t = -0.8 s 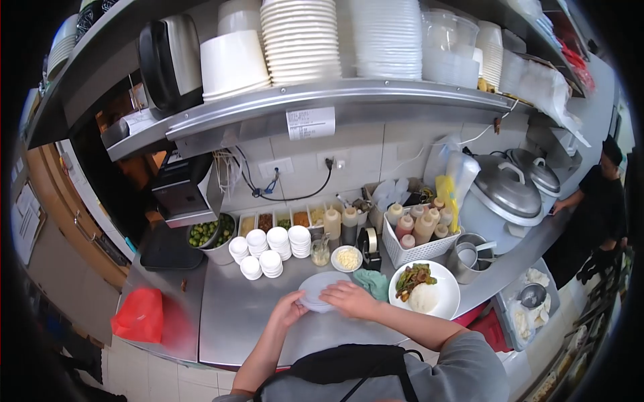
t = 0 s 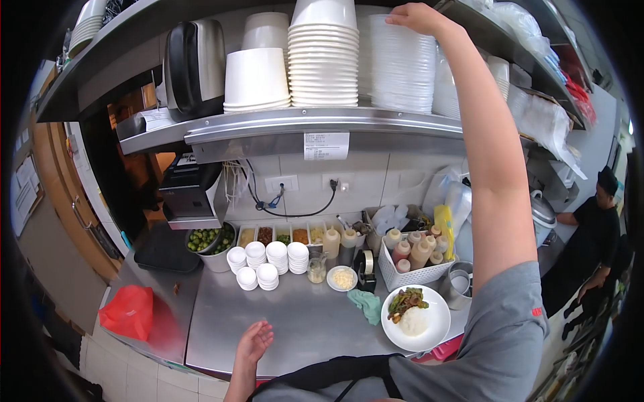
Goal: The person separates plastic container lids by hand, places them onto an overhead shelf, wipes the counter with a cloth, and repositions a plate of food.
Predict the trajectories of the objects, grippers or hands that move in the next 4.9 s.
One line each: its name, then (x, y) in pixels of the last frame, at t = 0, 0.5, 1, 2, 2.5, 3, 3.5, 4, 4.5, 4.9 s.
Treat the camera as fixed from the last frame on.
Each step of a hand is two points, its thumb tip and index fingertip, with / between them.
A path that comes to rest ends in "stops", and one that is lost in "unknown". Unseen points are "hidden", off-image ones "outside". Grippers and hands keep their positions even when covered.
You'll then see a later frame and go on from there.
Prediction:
green cloth: (366, 305) (366, 305) (366, 305) (275, 313) (211, 339) (342, 320) stops
small glass jar: (317, 269) (317, 269) (317, 269) (317, 269) (317, 269) (320, 264) (300, 295) (285, 308) (321, 265) (321, 265)
left hand: (259, 323)/(264, 323) (262, 323)/(267, 323) (272, 325)/(278, 325) (215, 366)/(222, 365) (216, 351)/(218, 347) (318, 272)/(313, 257) (301, 296)/(299, 279) (289, 311)/(281, 292) (316, 288)/(308, 270) (321, 315)/(316, 306)
right hand: (391, 21)/(397, 17) (426, 41)/(436, 31) (430, 125)/(438, 110) (269, 322)/(271, 308) (211, 345)/(204, 335) (339, 321)/(342, 308) (317, 260)/(316, 255) (309, 283)/(308, 272) (397, 296)/(405, 288) (466, 252)/(468, 246)

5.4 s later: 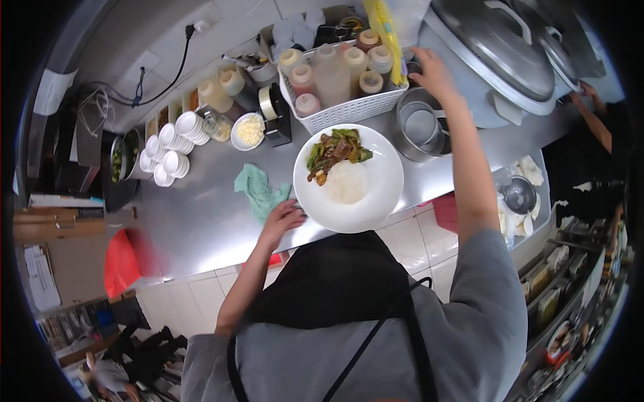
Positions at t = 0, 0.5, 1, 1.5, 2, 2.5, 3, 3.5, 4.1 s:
green cloth: (261, 191) (261, 191) (274, 182) (248, 175) (240, 178) (236, 183) (240, 171) stops
white plate of rice and stir-fry: (348, 178) (323, 191) (212, 248) (201, 256) (211, 235) (207, 234) (208, 234) (211, 222) (204, 214)
left hand: (299, 211)/(297, 201) (288, 222)/(291, 210) (210, 282)/(208, 269) (194, 281)/(189, 272) (184, 239)/(178, 230) (181, 231)/(179, 223) (181, 231)/(178, 222) (185, 230)/(180, 223) (175, 244)/(173, 243)
right hand: (413, 74)/(412, 51) (378, 118)/(377, 101) (263, 165)/(264, 155) (211, 146)/(213, 144) (198, 174)/(197, 167) (186, 201)/(184, 198) (194, 190)/(192, 189) (222, 159)/(216, 157) (312, 23)/(311, 19)

